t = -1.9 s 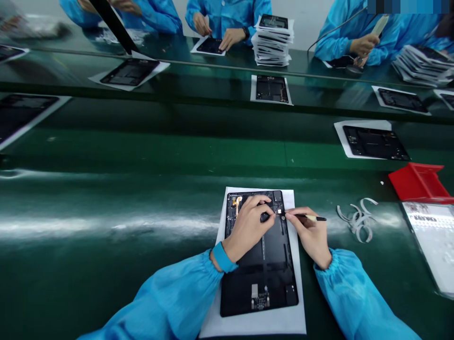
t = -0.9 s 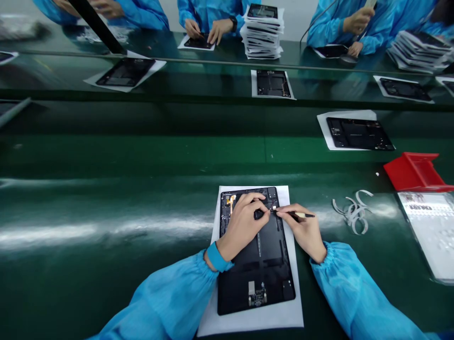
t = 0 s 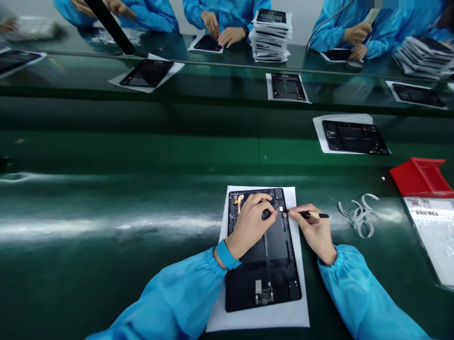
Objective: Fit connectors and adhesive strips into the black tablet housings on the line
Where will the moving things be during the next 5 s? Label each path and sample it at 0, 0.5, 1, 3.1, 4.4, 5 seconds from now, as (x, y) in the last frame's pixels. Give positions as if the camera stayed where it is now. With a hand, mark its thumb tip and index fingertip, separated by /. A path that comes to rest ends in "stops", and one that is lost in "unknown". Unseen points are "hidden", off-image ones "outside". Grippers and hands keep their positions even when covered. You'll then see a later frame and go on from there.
black tweezers with cream tape grip: (311, 214) (318, 211) (303, 234) (387, 228) (284, 259) (281, 256)
left hand: (273, 212)/(274, 216) (261, 216)/(262, 204) (265, 230)/(265, 232) outside (268, 215)/(264, 214) (262, 205)/(264, 202)
right hand: (291, 212)/(292, 214) (318, 203)/(301, 210) (293, 229)/(282, 226) (382, 225)/(378, 221) (293, 249)/(272, 236) (272, 245)/(263, 231)

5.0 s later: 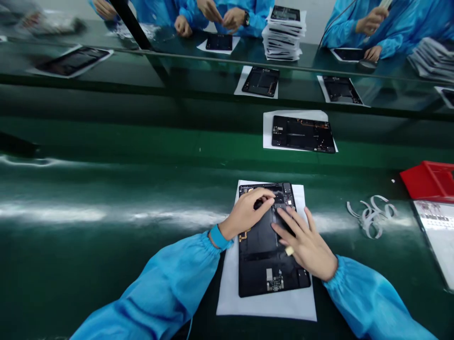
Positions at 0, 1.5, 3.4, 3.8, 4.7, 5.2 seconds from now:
black tablet housing on white sheet: (272, 240) (212, 123) (182, 115) stops
black tablet housing on white sheet: (302, 133) (302, 133) (276, 243) stops
black tweezers with cream tape grip: (289, 250) (305, 222) (311, 215) (326, 213) (326, 210) (315, 209)
left hand: (273, 200)/(275, 197) (190, 126)/(181, 112) outside/(326, 330) (289, 209)/(290, 201) (285, 207)/(285, 210) (285, 207)/(286, 211)
right hand: (281, 239)/(272, 225) (304, 214)/(292, 209) (306, 218)/(308, 223) (320, 207)/(308, 215) (307, 205)/(307, 206) (299, 207)/(299, 208)

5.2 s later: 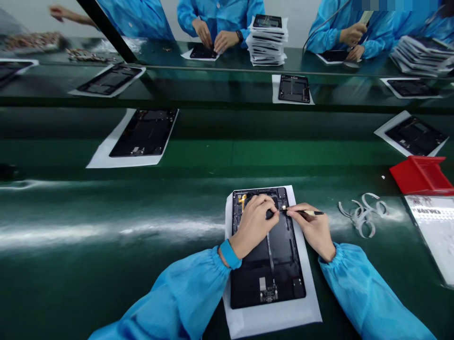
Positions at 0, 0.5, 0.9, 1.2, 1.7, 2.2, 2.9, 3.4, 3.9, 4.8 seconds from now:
black tweezers with cream tape grip: (306, 212) (311, 212) (314, 212) (321, 209) (337, 220) (279, 320) outside (304, 246) (389, 227) (288, 252)
white adhesive backing strip: hidden hidden hidden hidden hidden (269, 291) (284, 284) (285, 263) (373, 212) hidden
left hand: (276, 212)/(277, 216) (276, 212)/(276, 215) (276, 211)/(277, 215) (277, 212)/(279, 213) (268, 220)/(269, 220) (251, 335)/(253, 310) (284, 302)/(289, 306) outside outside (270, 214)/(268, 214)
right hand: (289, 212)/(289, 212) (293, 210)/(293, 212) (296, 210)/(297, 211) (303, 206)/(304, 206) (327, 212)/(309, 216) (280, 302)/(261, 289) (316, 323)/(285, 296) (312, 252)/(299, 247) (388, 226)/(384, 217) (297, 250)/(279, 236)

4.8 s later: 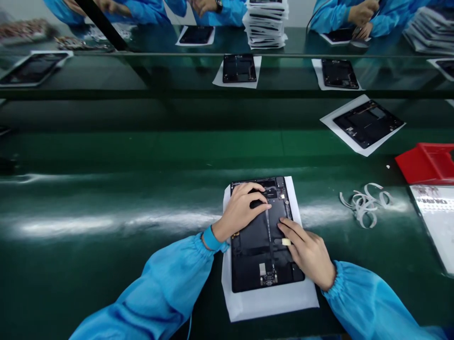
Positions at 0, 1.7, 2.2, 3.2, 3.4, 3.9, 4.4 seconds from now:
black tablet housing on white sheet: (265, 234) (259, 215) (144, 123) stops
black tablet housing on white sheet: (367, 124) (367, 124) (367, 124) (329, 121) (318, 127) (313, 124) (310, 122)
black tweezers with cream tape grip: (287, 242) (301, 225) (308, 211) (301, 138) (292, 143) (292, 144) (296, 147)
left hand: (269, 205)/(267, 206) (229, 218)/(221, 202) (200, 120)/(189, 113) (291, 238)/(296, 225) (291, 239)/(298, 224) (287, 232)/(295, 220) (271, 201)/(274, 196)
right hand: (296, 240)/(278, 227) (302, 215)/(289, 201) (307, 206)/(297, 195) (301, 141)/(305, 138) (294, 144)/(298, 139) (295, 144)/(298, 139) (300, 143)/(301, 136)

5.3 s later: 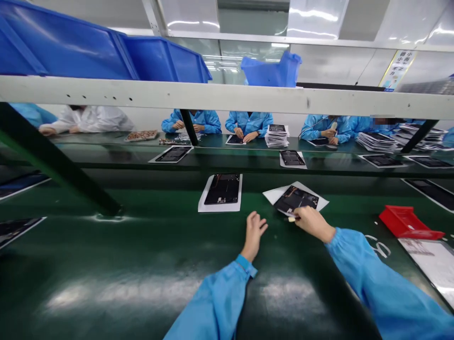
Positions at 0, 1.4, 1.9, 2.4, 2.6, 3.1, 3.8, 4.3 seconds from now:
black tablet housing on white sheet: (297, 202) (294, 266) stops
black tweezers with cream tape grip: (292, 219) hidden (356, 244) (323, 236) (323, 236) (321, 238) stops
left hand: (259, 216)/(259, 213) (284, 285)/(287, 268) (297, 235)/(298, 235) (295, 237)/(295, 240) stops

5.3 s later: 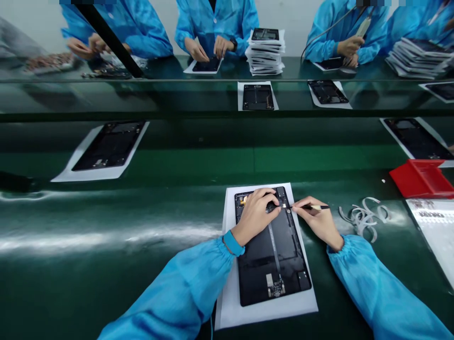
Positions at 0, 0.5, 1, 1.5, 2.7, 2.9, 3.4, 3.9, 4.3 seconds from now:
black tweezers with cream tape grip: (312, 207) (325, 201) (291, 330) outside (388, 229) (378, 230) (289, 261) stops
white adhesive backing strip: hidden hidden (271, 302) (283, 309) (368, 220) hidden hidden hidden hidden
left hand: (278, 209)/(278, 207) (269, 217)/(269, 209) (256, 339)/(259, 313) (280, 314)/(285, 315) unknown
right hand: (294, 208)/(296, 209) (317, 197)/(305, 204) (286, 301)/(269, 287) (299, 325)/(280, 306) (385, 229)/(378, 222) (363, 229)/(356, 221) (294, 254)/(279, 244) stops

